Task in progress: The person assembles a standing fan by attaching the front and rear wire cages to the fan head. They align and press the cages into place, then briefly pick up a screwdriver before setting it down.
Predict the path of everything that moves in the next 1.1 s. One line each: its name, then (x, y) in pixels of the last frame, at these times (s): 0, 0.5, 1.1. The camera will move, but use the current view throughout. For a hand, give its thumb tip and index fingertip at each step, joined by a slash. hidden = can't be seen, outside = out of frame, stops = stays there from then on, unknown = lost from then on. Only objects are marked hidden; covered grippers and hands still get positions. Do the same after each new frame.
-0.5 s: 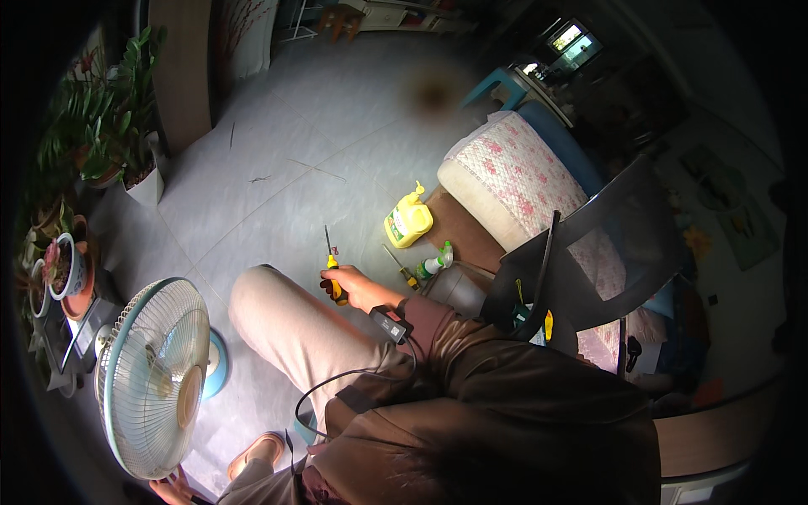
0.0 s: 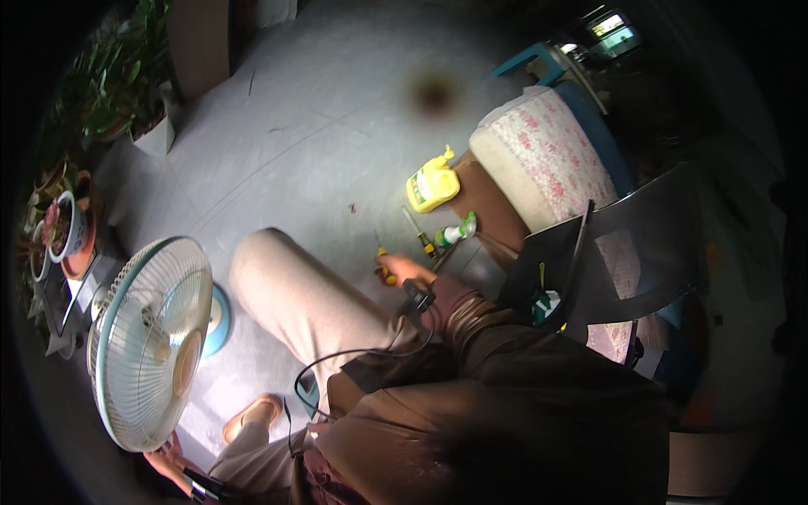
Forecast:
yellow-handled screwdriver: (384, 264) (440, 282) (430, 260)
left hand: (144, 438)/(145, 428) (141, 445)/(144, 438) (143, 456)/(149, 450)
right hand: (378, 266)/(376, 265) (436, 285)/(435, 289) (429, 268)/(430, 262)

